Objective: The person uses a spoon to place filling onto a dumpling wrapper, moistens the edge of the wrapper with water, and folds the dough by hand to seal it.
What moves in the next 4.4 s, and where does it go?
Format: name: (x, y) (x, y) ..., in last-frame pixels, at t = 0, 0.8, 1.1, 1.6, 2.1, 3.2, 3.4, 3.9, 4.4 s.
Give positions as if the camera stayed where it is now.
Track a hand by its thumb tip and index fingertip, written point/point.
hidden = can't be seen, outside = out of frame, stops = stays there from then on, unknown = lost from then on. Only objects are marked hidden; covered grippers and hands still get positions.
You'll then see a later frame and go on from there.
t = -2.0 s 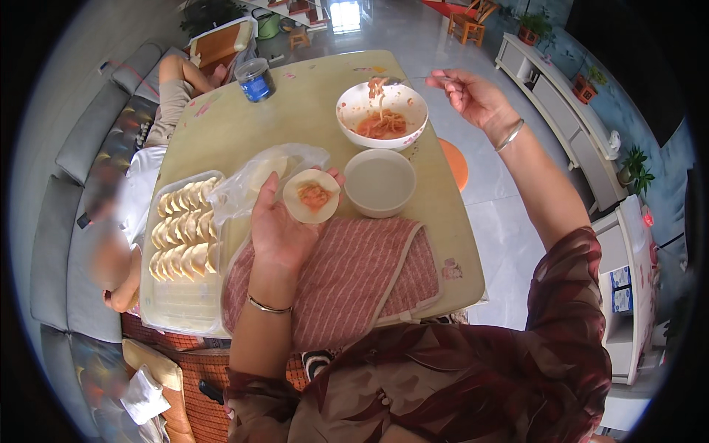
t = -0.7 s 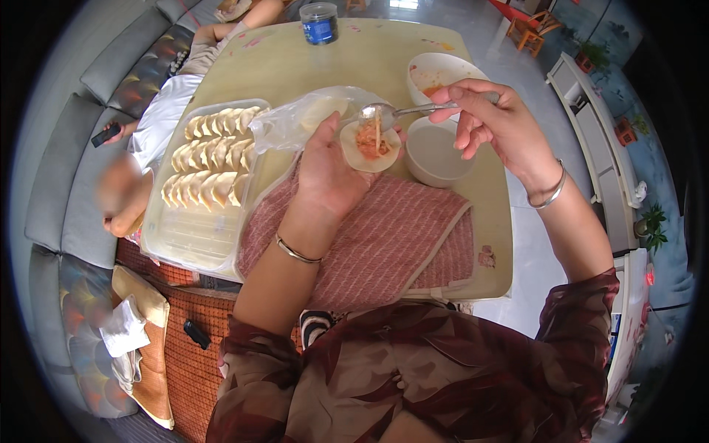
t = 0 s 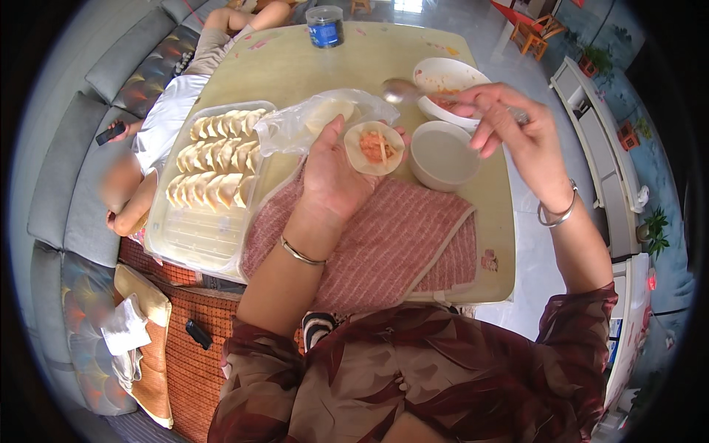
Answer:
metal spoon: (438, 97) (499, 118) stops
left hand: (339, 120)/(379, 117) (343, 119)/(388, 114) (343, 120)/(389, 115) (343, 120)/(388, 118) (342, 120)/(386, 115) (344, 120)/(391, 125) (343, 118)/(391, 124) (339, 118)/(382, 114) unknown
right hand: (482, 102)/(462, 99) (413, 163)/(403, 154) (408, 163)/(407, 153) (412, 158)/(402, 152) (419, 167)/(408, 155) (465, 50)/(463, 47) (479, 54)/(475, 50) (428, 128)/(401, 122) (421, 138)/(390, 126)

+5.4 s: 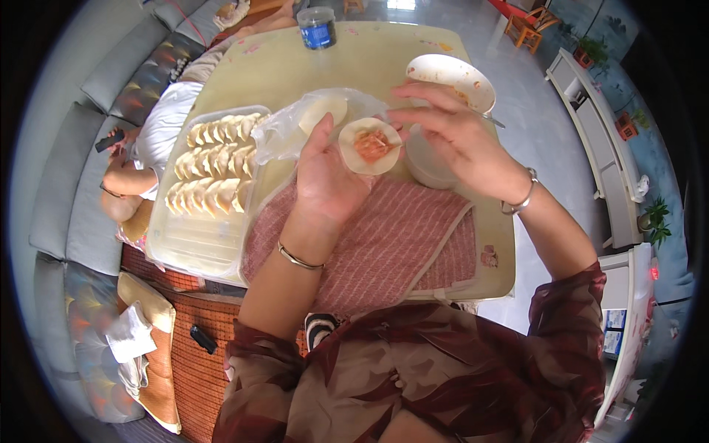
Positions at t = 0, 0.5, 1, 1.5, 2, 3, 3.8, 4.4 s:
round dumpling wrapper with filling: (369, 146) (387, 58) (398, 46) (402, 48) (391, 122) (372, 213) (368, 228) (377, 228)
left hand: (328, 119)/(372, 112) (344, 29)/(388, 33) (376, 18)/(397, 26) (379, 19)/(402, 28) (347, 81)/(409, 94) (328, 176)/(383, 171) (389, 231)/(388, 187) (392, 231)/(387, 209)
right hand: (431, 134)/(400, 122) (456, 219)/(439, 211) (431, 239)/(424, 224) (432, 233)/(425, 221) (465, 212)/(460, 193) (403, 237)/(394, 226) (390, 223)/(389, 212) (400, 222)/(402, 213)

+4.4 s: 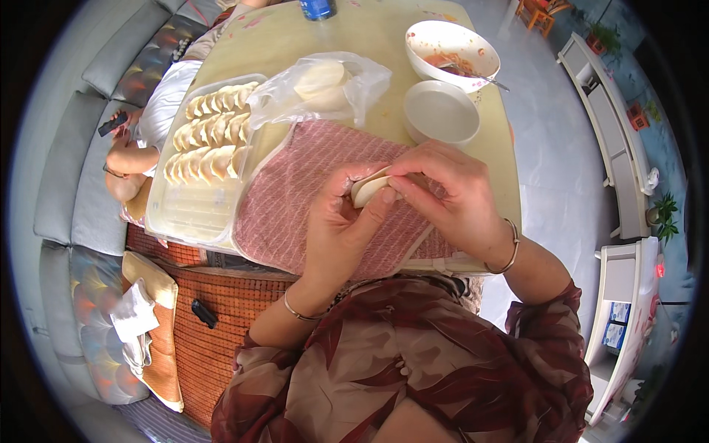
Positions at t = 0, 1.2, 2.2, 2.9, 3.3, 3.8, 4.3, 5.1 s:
round dumpling wrapper with filling: (372, 188) (382, 173) (380, 177) (377, 177) (378, 176) (377, 176) (376, 171) (381, 170)
left hand: (389, 192)/(384, 170) (376, 172)/(377, 162) (370, 175)/(372, 165) (369, 174)/(373, 167) (370, 171)/(373, 161) (375, 176)/(378, 160) (367, 173)/(368, 162) (371, 167)/(373, 156)

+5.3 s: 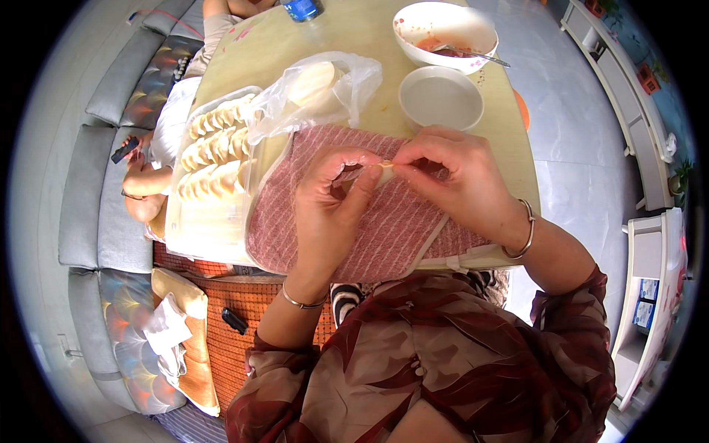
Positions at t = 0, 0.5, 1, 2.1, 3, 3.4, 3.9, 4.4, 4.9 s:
left hand: (374, 169)/(375, 159) (383, 173)/(381, 155) (386, 183)/(376, 146) (375, 179)/(369, 153) (376, 181)/(355, 165) (375, 184)/(362, 178) (378, 186)/(361, 176) (380, 184)/(366, 176) (359, 170)/(336, 147)
right hand: (402, 172)/(404, 162) (396, 176)/(399, 164) (402, 174)/(403, 161) (399, 166)/(391, 156) (401, 162)/(395, 154) (396, 170)/(389, 159) (399, 172)/(398, 162) (397, 183)/(398, 166) (402, 157)/(391, 147)

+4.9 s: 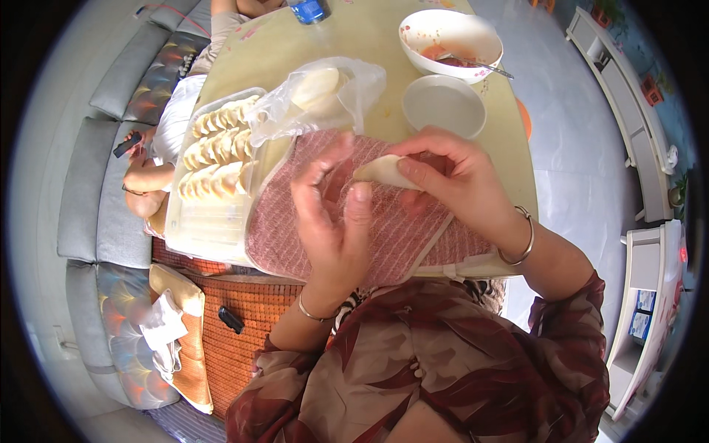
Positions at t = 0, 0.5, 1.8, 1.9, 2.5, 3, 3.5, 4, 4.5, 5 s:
round dumpling wrapper with filling: (385, 172) (384, 166) (378, 190) (380, 186) (373, 193) (374, 194) (379, 195) (334, 182) (347, 180) (360, 196)
pink striped towel: (360, 210) (360, 210) (360, 210) (360, 210) (360, 210) (360, 210) (360, 210) (360, 210) (358, 214) (335, 210)
left hand: (359, 177)/(337, 154) (371, 187)/(360, 163) (375, 197)/(359, 176) (347, 188)/(340, 160) (324, 161)/(384, 156) (327, 166)/(383, 160) (331, 165)/(388, 156) (277, 167)/(332, 148) (294, 161)/(342, 147) (301, 169)/(359, 157)
right hand: (403, 165)/(392, 155) (402, 163)/(391, 151) (398, 183)/(387, 172) (396, 182)/(389, 171) (393, 197)/(387, 174) (398, 192)/(401, 181) (407, 189)/(407, 179) (416, 210)/(414, 167) (431, 206)/(416, 187) (401, 203)/(389, 180)

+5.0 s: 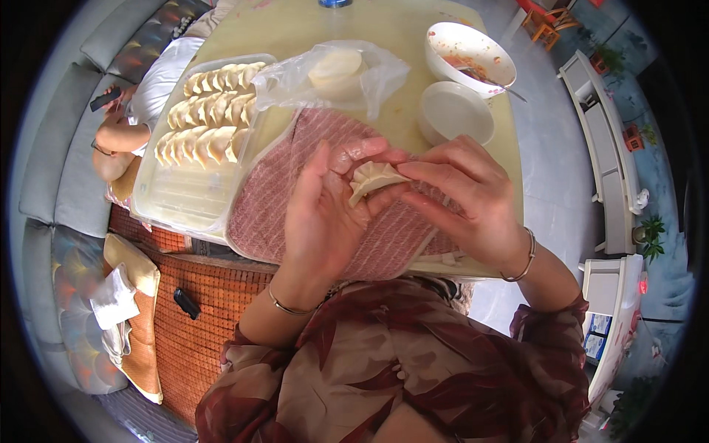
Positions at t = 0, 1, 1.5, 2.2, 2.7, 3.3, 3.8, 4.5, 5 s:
round dumpling wrapper with filling: (374, 181) (381, 190) (384, 193) (379, 182) (376, 158) (368, 157) (377, 160) (377, 182) (383, 188)
left hand: (316, 142)/(380, 141) (347, 154)/(393, 153) (343, 155)/(399, 157) (305, 149)/(380, 143) (294, 148)/(360, 113) (296, 165)/(351, 115) (314, 169)/(359, 118) (295, 149)/(379, 135) (305, 146)/(389, 139)
right hand: (412, 194)/(410, 168) (408, 196)/(402, 176) (408, 202)/(398, 184) (415, 177)/(418, 164) (399, 199)/(410, 185) (378, 191)/(391, 186) (382, 179)/(399, 177) (400, 194)/(384, 178) (405, 198)/(397, 185)

